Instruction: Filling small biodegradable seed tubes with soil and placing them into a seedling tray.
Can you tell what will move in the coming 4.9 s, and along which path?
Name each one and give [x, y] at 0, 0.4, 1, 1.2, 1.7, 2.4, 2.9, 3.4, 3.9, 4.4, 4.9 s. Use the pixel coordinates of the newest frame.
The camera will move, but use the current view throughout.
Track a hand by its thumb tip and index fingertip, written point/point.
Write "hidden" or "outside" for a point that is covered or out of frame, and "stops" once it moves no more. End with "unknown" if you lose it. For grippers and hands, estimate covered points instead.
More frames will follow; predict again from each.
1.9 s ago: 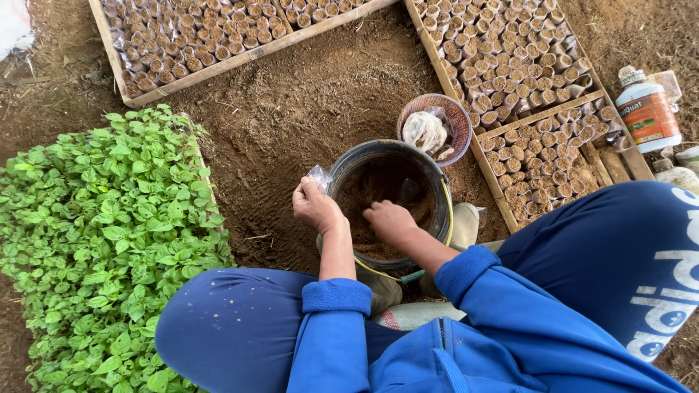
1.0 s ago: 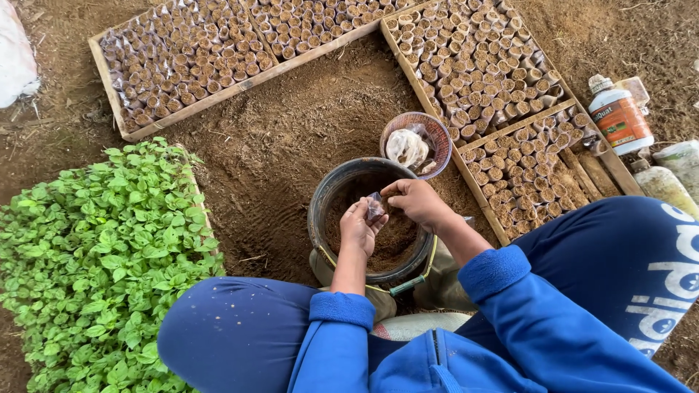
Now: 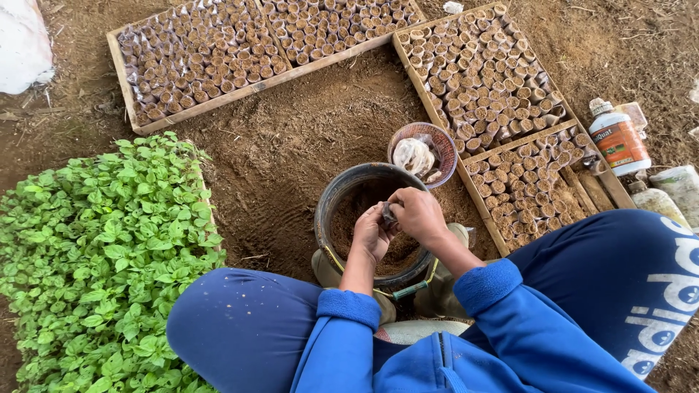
small clear plastic seed tube: [388, 215] [388, 213] [376, 211] [377, 210] [380, 211] [388, 214] [385, 212] [385, 209] [380, 205] [375, 208] [380, 210]
left hand: [379, 200]/[384, 205] [376, 201]/[381, 204] [359, 197]/[371, 200] [360, 198]/[371, 201] [366, 197]/[376, 202] [378, 198]/[388, 203] [372, 199]/[385, 201] [373, 202]/[383, 205] [362, 197]/[374, 198] stops
right hand: [392, 210]/[390, 205] [397, 209]/[392, 197] [399, 248]/[397, 243] [398, 228]/[396, 221] [398, 215]/[382, 203] [387, 217]/[385, 202] [388, 211]/[386, 197] [391, 212]/[390, 210] [390, 211]/[393, 205] [395, 263]/[396, 260] [398, 203]/[394, 198]

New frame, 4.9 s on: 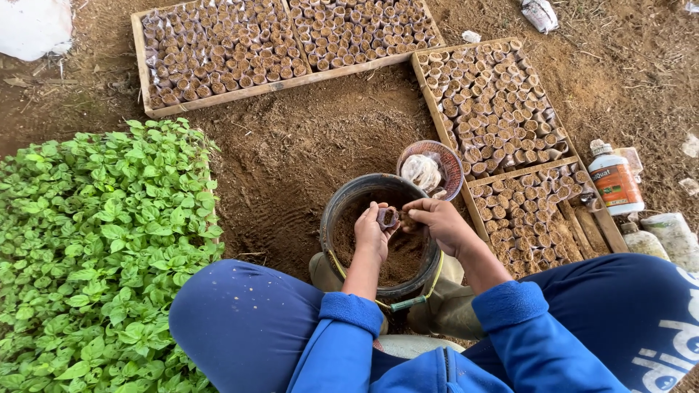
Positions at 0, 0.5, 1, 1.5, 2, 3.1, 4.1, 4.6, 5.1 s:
left hand: [370, 201]/[382, 205] [374, 203]/[386, 207] [376, 202]/[389, 206] [377, 203]/[389, 206] [378, 203]/[390, 205] [385, 202]/[396, 207] [376, 195]/[389, 200] [383, 197]/[396, 205] [389, 197]/[400, 204]
right hand: [410, 212]/[405, 207] [401, 214]/[391, 207] [399, 217]/[398, 218] [400, 215]/[395, 214] [402, 210]/[399, 213] [391, 224]/[395, 206] [400, 268]/[400, 266] [409, 223]/[401, 211] [398, 214]/[401, 201]

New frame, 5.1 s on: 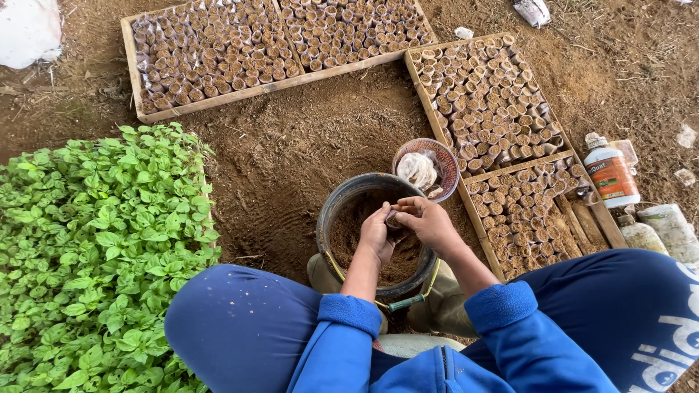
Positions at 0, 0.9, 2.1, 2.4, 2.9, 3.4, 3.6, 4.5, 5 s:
left hand: [386, 200]/[397, 206] [370, 198]/[384, 197] [381, 201]/[395, 207] stops
right hand: [395, 217]/[398, 203] [386, 283]/[391, 269] [409, 216]/[401, 200] [396, 220]/[400, 201] [398, 215]/[399, 210] [425, 185]/[424, 173] [407, 212]/[406, 199] [401, 213]/[399, 205] [401, 214]/[403, 202]

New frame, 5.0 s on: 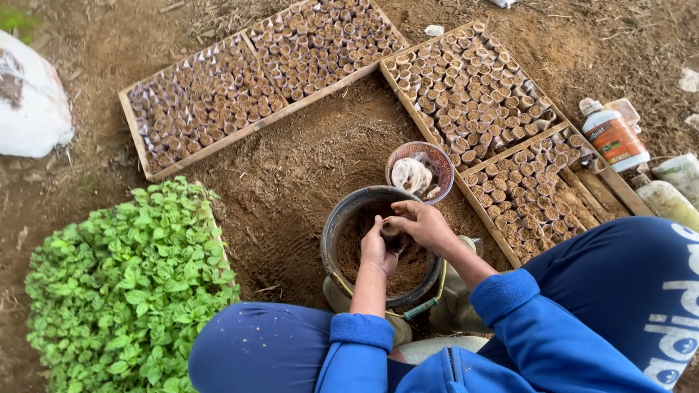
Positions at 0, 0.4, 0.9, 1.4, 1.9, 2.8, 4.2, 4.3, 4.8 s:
right hand: [390, 224]/[391, 211] [385, 234]/[384, 221] [388, 225]/[387, 225] [398, 288]/[400, 281] [397, 240]/[395, 233] [385, 231]/[383, 224] [380, 246]/[381, 213] [380, 246]/[379, 216] [381, 247]/[378, 218]

